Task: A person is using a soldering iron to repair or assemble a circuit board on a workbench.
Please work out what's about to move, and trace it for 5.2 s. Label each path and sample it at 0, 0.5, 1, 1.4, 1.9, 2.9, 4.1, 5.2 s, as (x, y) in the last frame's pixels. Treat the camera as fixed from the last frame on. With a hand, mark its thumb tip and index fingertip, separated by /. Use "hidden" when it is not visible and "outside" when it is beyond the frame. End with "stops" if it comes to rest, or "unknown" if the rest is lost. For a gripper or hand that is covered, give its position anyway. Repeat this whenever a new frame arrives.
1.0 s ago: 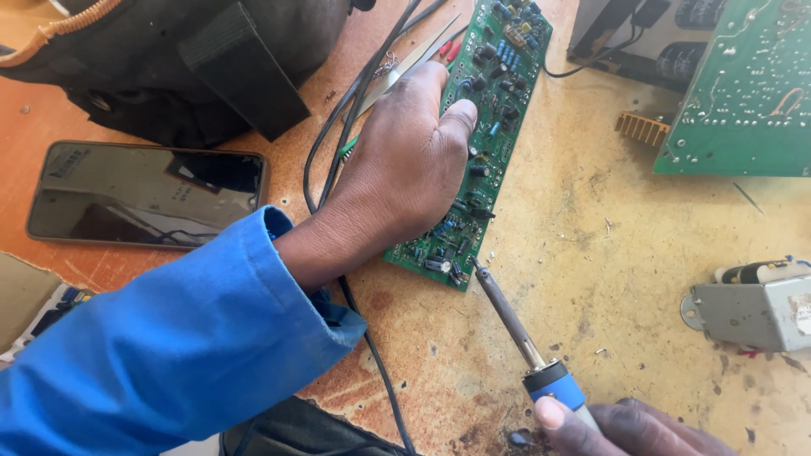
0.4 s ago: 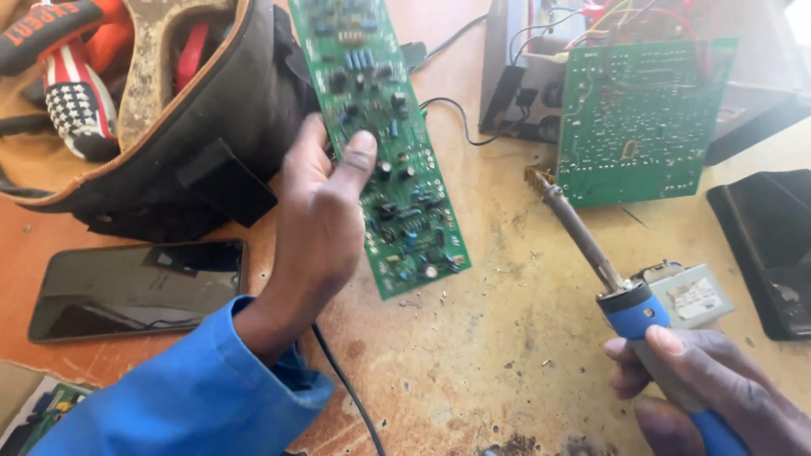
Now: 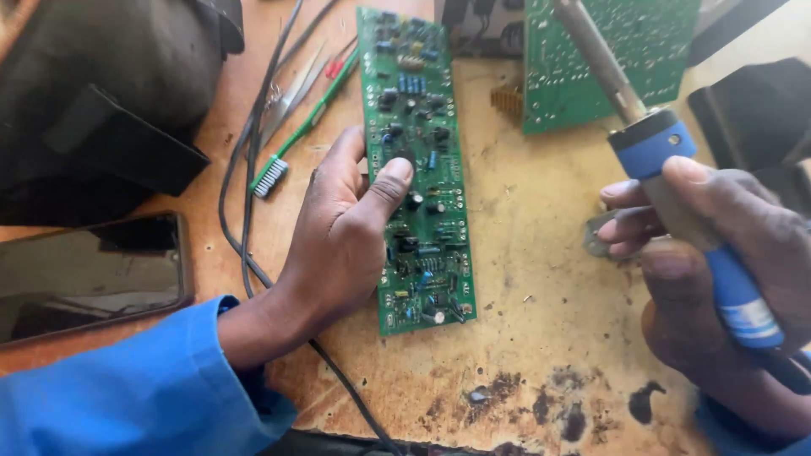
long green circuit board: (416, 171) (429, 176) (430, 153) (432, 145) (426, 148) (421, 145) (459, 157) (472, 204)
blue-handled soldering iron: (656, 152) (690, 243) (641, 239) (628, 257) (606, 261) (616, 248) (615, 234) (667, 184)
left hand: (402, 158)/(416, 146) (429, 180)/(423, 179) (425, 168)/(426, 162) (419, 153)/(430, 136) (417, 153)/(429, 129) (411, 149)/(421, 131) (451, 159)/(460, 140) (504, 303)/(462, 227)
right hand: (672, 251)/(688, 168) (727, 278)/(655, 287) (675, 351)/(667, 211) (662, 355)/(659, 250) (618, 341)/(642, 248) (655, 343)/(642, 244) (664, 313)/(623, 227) (681, 298)/(667, 217)

